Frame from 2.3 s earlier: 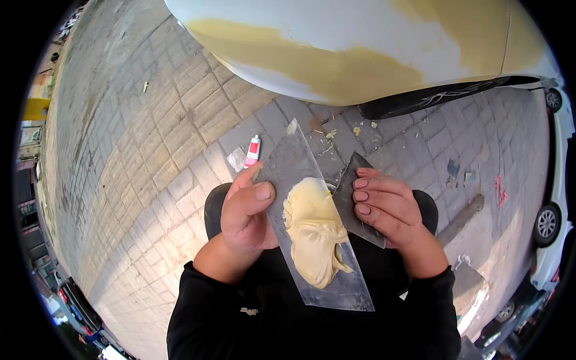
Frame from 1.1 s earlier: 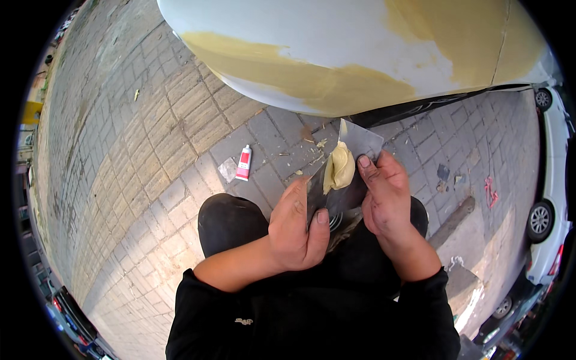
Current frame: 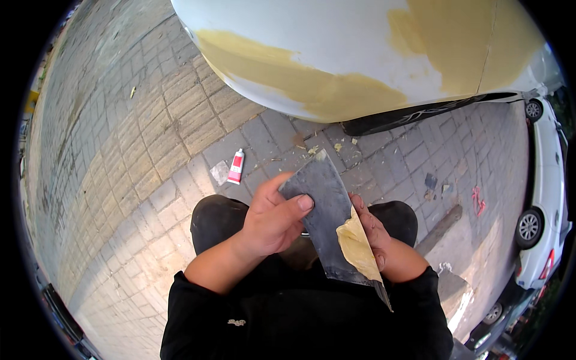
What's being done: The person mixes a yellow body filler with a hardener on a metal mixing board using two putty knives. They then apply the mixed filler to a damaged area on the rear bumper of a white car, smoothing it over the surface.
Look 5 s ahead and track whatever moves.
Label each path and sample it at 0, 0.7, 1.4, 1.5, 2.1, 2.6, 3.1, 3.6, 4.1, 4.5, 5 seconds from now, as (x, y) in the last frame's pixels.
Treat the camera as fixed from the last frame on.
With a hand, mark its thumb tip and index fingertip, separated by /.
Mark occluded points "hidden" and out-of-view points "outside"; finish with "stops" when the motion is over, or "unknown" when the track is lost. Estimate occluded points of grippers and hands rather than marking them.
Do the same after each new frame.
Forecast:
large rectangular metal mixing plate: (331, 220) (316, 180) (298, 156) (299, 157) (297, 153) (298, 154) (295, 156) (298, 158) (299, 161) (300, 168) (298, 170)
dark metal putty scraper: (380, 286) (402, 152) (344, 185) (336, 179) (330, 182) (329, 182) (324, 180) (325, 180) (325, 181) (335, 172) (334, 173)
lump of yellow body filler: (357, 245) (336, 174) (317, 147) (316, 147) (312, 145) (312, 145) (310, 146) (313, 148) (314, 151) (308, 165) (305, 166)
left hand: (304, 203)/(320, 174) (271, 183)/(291, 154) (276, 181)/(288, 158) (275, 180)/(286, 158) (274, 171)/(284, 153) (275, 173)/(282, 157) (273, 175)/(281, 162) (279, 179)/(287, 163) (281, 185)/(290, 163) (280, 190)/(289, 166) (277, 192)/(287, 168)
right hand: (350, 251)/(340, 225) (399, 164)/(402, 145) (343, 207)/(339, 188) (342, 202)/(338, 184) (340, 204)/(332, 185) (340, 201)/(334, 182) (335, 201)/(330, 182) (337, 202)/(331, 181) (343, 202)/(339, 179) stops

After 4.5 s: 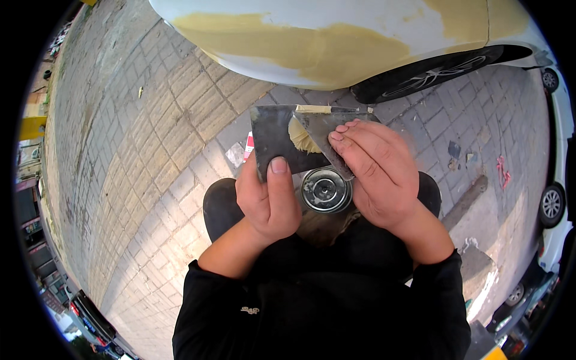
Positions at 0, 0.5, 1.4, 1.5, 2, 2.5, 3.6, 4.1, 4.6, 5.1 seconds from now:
large rectangular metal mixing plate: (295, 137) (295, 139) (315, 198) (308, 196) (272, 130) (320, 147) (330, 193) (322, 173) (369, 209) (294, 146)
dark metal putty scraper: (335, 137) (333, 139) (357, 220) (361, 195) (369, 135) (355, 135) (367, 200) (402, 115) (355, 141) (405, 131)
lump of yellow body filler: (304, 132) (302, 134) (320, 206) (310, 206) (289, 124) (338, 133) (340, 200) (328, 166) (381, 204) (290, 134)
left hand: (275, 163)/(284, 136) (273, 165)/(282, 138) (267, 162)/(310, 141) (252, 156)/(301, 135) (230, 159)/(238, 117) (315, 170)/(318, 141) (295, 180)/(308, 139) (280, 156)/(308, 131) (336, 179)/(360, 163) (234, 138)/(265, 106)
right hand: (347, 166)/(339, 141) (348, 169)/(341, 142) (351, 243)/(352, 247) (357, 209)/(358, 204) (386, 136)/(378, 110) (363, 130)/(357, 114) (335, 189)/(323, 164) (411, 116)/(396, 102) (356, 150)/(333, 149) (420, 120)/(394, 121)

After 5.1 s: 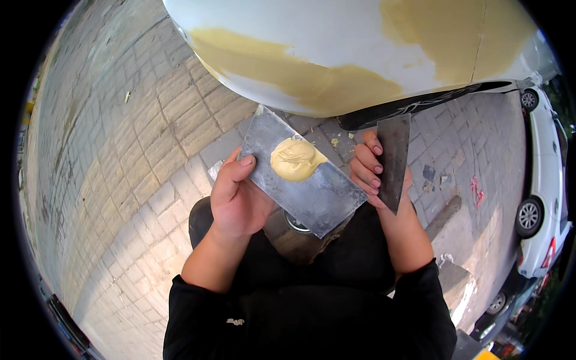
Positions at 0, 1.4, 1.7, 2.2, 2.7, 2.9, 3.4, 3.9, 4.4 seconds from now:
large rectangular metal mixing plate: (299, 171) (291, 148) (291, 148) (292, 149) (292, 148) (292, 149) (297, 153) (298, 156) (295, 162)
dark metal putty scraper: (392, 160) (323, 175) (322, 170) (318, 170) (322, 168) (323, 167) (327, 163) (335, 158) (326, 162)
lump of yellow body filler: (296, 159) (302, 141) (302, 141) (303, 139) (303, 139) (303, 139) (302, 150) (305, 155) (302, 163)
left hand: (242, 159)/(274, 131) (264, 166)/(275, 150) (265, 165)/(276, 152) (270, 164)/(278, 157) (271, 164)/(279, 158) (270, 163)/(278, 158) (278, 167)/(284, 159) (276, 171)/(283, 161) (273, 178)/(281, 163)
right hand: (406, 151)/(383, 151) (331, 197)/(326, 177) (331, 192)/(328, 171) (331, 190)/(325, 169) unknown

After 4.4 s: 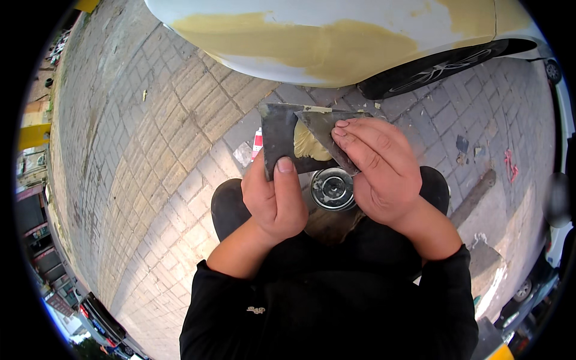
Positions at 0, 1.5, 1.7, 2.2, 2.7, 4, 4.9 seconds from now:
large rectangular metal mixing plate: (301, 138) (305, 199) (293, 147) (293, 149) (302, 158) (342, 154) (348, 195)
dark metal putty scraper: (335, 135) (355, 181) (401, 117) (366, 132) (366, 137) (423, 100) (406, 256)
lump of yellow body filler: (309, 139) (305, 204) (290, 147) (314, 141) (324, 148) (431, 81) (367, 203)
left hand: (278, 158)/(286, 140) (254, 152)/(293, 148) (222, 147)/(248, 112) (273, 190)/(277, 146) (295, 190)/(297, 154) (311, 146)/(326, 136) (314, 179)/(331, 140)
right hand: (352, 160)/(340, 137) (353, 192)/(353, 185) (405, 134)/(409, 108) (382, 127)/(374, 111) (378, 130)/(368, 111) (442, 105)/(432, 84) (363, 197)/(351, 165)

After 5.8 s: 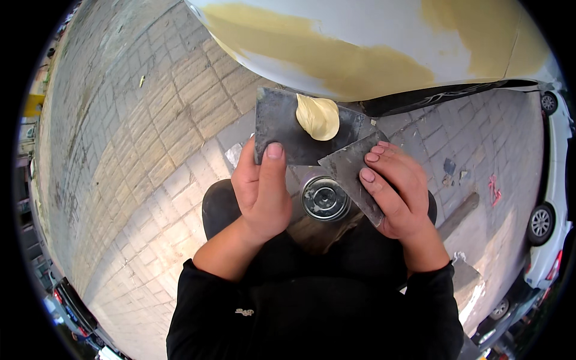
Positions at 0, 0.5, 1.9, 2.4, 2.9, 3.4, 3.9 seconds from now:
large rectangular metal mixing plate: (308, 128) (307, 130) (304, 135) (311, 138) (313, 144) (314, 149) (316, 152)
dark metal putty scraper: (360, 173) (337, 161) (336, 152) (341, 152) (340, 155) (345, 153) (348, 154)
lump of yellow body filler: (318, 117) (320, 118) (321, 120) (324, 122) (328, 126) (321, 145) (323, 149)
left hand: (271, 152)/(283, 127) (278, 154)/(289, 137) (282, 157)/(291, 139) (290, 158)/(299, 144) (292, 166)/(298, 144) (293, 172)/(298, 144) (295, 173)/(302, 147)
right hand: (366, 181)/(367, 165) (358, 181)/(351, 158) (356, 177)/(347, 151) (362, 175)/(354, 150) (363, 181)/(356, 156) (364, 181)/(358, 156) (367, 181)/(364, 154)

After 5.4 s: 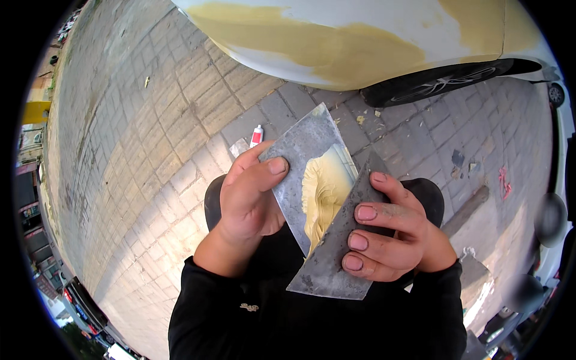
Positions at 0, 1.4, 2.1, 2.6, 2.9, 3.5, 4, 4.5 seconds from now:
large rectangular metal mixing plate: (315, 180) (289, 132) (301, 141) (326, 154) (338, 151) (357, 165) (342, 211) (323, 145)
dark metal putty scraper: (347, 243) (382, 123) (366, 133) (363, 135) (363, 134) (445, 151) (382, 235) (420, 111)
lump of yellow body filler: (326, 193) (301, 129) (325, 130) (344, 137) (352, 136) (445, 140) (355, 224) (332, 132)
left hand: (270, 165)/(304, 139) (238, 162)/(251, 123) (289, 174)/(297, 136) (326, 177)/(320, 144) (341, 177)/(341, 150) (318, 151)/(335, 132) (314, 200)/(332, 158) (260, 148)/(286, 116)
right hand: (347, 248)/(343, 253) (389, 135)/(383, 111) (378, 132)/(369, 115) (373, 132)/(362, 118) (373, 131)/(364, 117) (411, 166)/(433, 125) (348, 207)/(341, 179) (426, 124)/(429, 104)

